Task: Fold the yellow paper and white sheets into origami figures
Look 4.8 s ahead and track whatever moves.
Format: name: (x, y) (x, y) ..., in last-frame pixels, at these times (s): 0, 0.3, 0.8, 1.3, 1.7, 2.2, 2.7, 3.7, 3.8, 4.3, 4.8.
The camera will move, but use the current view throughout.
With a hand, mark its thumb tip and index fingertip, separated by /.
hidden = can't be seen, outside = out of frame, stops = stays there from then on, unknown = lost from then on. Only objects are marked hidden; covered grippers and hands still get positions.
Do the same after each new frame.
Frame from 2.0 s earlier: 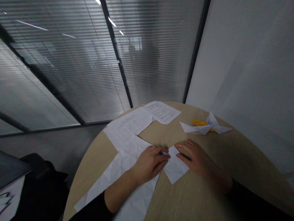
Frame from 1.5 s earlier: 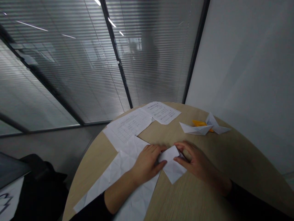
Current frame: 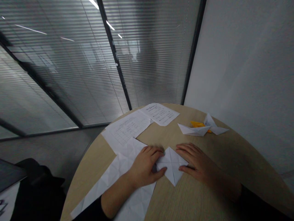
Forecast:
small white folded origami paper boat: (172, 165) (172, 165) (173, 166) (173, 165) (172, 163) (172, 162) (178, 162) (174, 160) stops
left hand: (165, 170)/(166, 158) (170, 177)/(167, 154) (169, 175)/(168, 154) (168, 175)/(168, 152) (164, 165)/(166, 150) (163, 158)/(163, 156) (162, 164)/(165, 166) (165, 164)/(164, 163) (165, 163)/(166, 158) (162, 165)/(171, 162) (159, 166)/(169, 163)
right hand: (180, 167)/(174, 152) (181, 166)/(173, 152) (180, 171)/(172, 153) (181, 169)/(172, 151) (183, 164)/(180, 141) (183, 160)/(181, 156) (192, 160)/(184, 161) (183, 159)/(179, 155) (183, 159)/(178, 151) (179, 182)/(169, 158) (188, 172)/(177, 155)

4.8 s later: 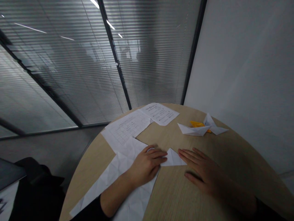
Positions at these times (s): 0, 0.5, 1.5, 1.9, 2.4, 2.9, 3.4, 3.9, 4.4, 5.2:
small white folded origami paper boat: (172, 159) (168, 157) (168, 159) (169, 159) (170, 155) (169, 156) (168, 157) (167, 159) (167, 156) (167, 144)
left hand: (158, 165)/(169, 162) (163, 163)/(167, 160) (164, 160)/(160, 159) (165, 165)/(162, 157) (160, 156)/(162, 154) (165, 160)/(164, 156) (167, 161)/(164, 157) (165, 155)/(168, 157) (161, 150)/(164, 153) (151, 142)/(148, 148)
right hand: (188, 172)/(176, 155) (174, 160)/(169, 158) (174, 154)/(168, 153) (177, 156)/(172, 154) (179, 154)/(173, 149) (174, 156)/(173, 157) (171, 156)/(171, 148) (171, 155)/(170, 157) (174, 150)/(173, 156) (183, 141)/(180, 143)

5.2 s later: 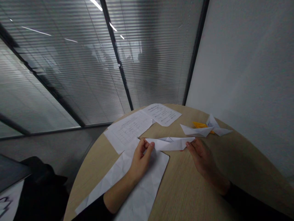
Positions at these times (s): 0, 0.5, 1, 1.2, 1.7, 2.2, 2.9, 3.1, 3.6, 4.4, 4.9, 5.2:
small white folded origami paper boat: (170, 144) (169, 149) (171, 152) (172, 153) (194, 140) (198, 137) stops
large creased white paper sheet: (123, 174) (123, 174) (123, 174) (123, 174) (129, 181) (127, 183) (140, 182) (153, 180) (167, 179) (168, 176) stops
left hand: (154, 142)/(151, 148) (165, 153)/(162, 154) (166, 152)/(162, 157) (165, 152)/(160, 159) (162, 156)/(163, 154) (153, 153)/(153, 150) (144, 174)/(147, 151) (154, 176)/(153, 151) (159, 177)/(163, 157) (151, 179)/(157, 161) (140, 179)/(150, 163) (144, 185)/(153, 164)
right hand: (186, 142)/(183, 143) (179, 151)/(180, 145) (179, 153)/(179, 152) (182, 152)/(182, 152) (204, 142)/(204, 138) (201, 154)/(194, 148) (187, 171)/(177, 158) (188, 171)/(178, 156) (188, 183)/(176, 164) (187, 180)/(178, 162) (199, 174)/(181, 165) (195, 180)/(181, 165)

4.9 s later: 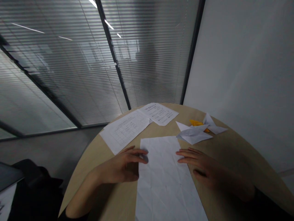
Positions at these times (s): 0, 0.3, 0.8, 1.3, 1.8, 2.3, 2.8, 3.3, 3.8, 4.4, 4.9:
large creased white paper sheet: (165, 175) (165, 175) (167, 176) (165, 173) (166, 167) (165, 160) (164, 154) (164, 162) (165, 164) (168, 162) (168, 162)
left hand: (136, 179)/(146, 163) (141, 186)/(149, 165) (145, 215)/(159, 170) (144, 168)/(153, 170) (149, 171)/(149, 177) (147, 160)/(147, 158) (147, 158)/(149, 137) (148, 182)/(159, 163) (150, 188)/(159, 164) (153, 166)/(158, 157) (156, 175)/(158, 157)
right hand: (195, 173)/(178, 164) (191, 179)/(178, 164) (187, 184)/(175, 168) (187, 167)/(181, 169) (191, 177)/(179, 162) (188, 162)/(184, 159) (186, 162)/(177, 149) (183, 192)/(168, 168) (183, 181)/(173, 155) (184, 172)/(178, 161) (185, 175)/(175, 158)

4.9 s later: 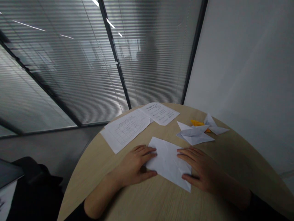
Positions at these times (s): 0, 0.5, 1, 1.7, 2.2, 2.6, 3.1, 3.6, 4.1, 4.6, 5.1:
large creased white paper sheet: (168, 161) (167, 156) (167, 157) (167, 157) (167, 156) (167, 156) (167, 163) (166, 160) (168, 161) (173, 163) (168, 161)
left hand: (156, 175)/(158, 156) (157, 170)/(156, 158) (158, 175)/(159, 163) (160, 176)/(160, 167) (157, 167)/(159, 169) (156, 167)/(159, 167) (152, 167)/(155, 167) (159, 173)/(164, 173) (157, 178)/(158, 179) (161, 167)/(159, 166) (160, 166)/(167, 162)
right hand: (185, 175)/(176, 158) (184, 181)/(175, 158) (192, 173)/(176, 162) (183, 177)/(175, 164) (186, 175)/(175, 168) (189, 173)/(175, 168) (188, 171)/(177, 169) (186, 176)/(176, 172) (188, 172)/(178, 171) (186, 163)/(181, 151) (181, 178)/(168, 161)

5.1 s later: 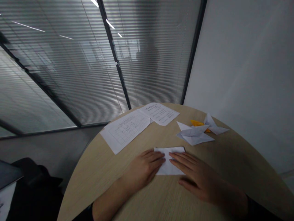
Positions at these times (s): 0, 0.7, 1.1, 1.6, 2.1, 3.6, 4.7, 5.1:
large creased white paper sheet: (168, 161) (170, 160) (170, 160) (169, 159) (169, 158) (170, 158) (164, 176) (168, 172)
left hand: (160, 166)/(167, 163) (156, 168)/(166, 158) (154, 169)/(167, 158) (157, 167)/(158, 146) (157, 164)/(160, 150) (153, 149)/(146, 155) (159, 165)/(161, 158) (161, 165)/(162, 157)
right hand: (181, 179)/(168, 161) (184, 174)/(176, 152) (185, 168)/(175, 151) (185, 168)/(174, 154) (185, 167)/(174, 155) (190, 156)/(194, 161) (184, 175)/(175, 164) (183, 166)/(181, 144)

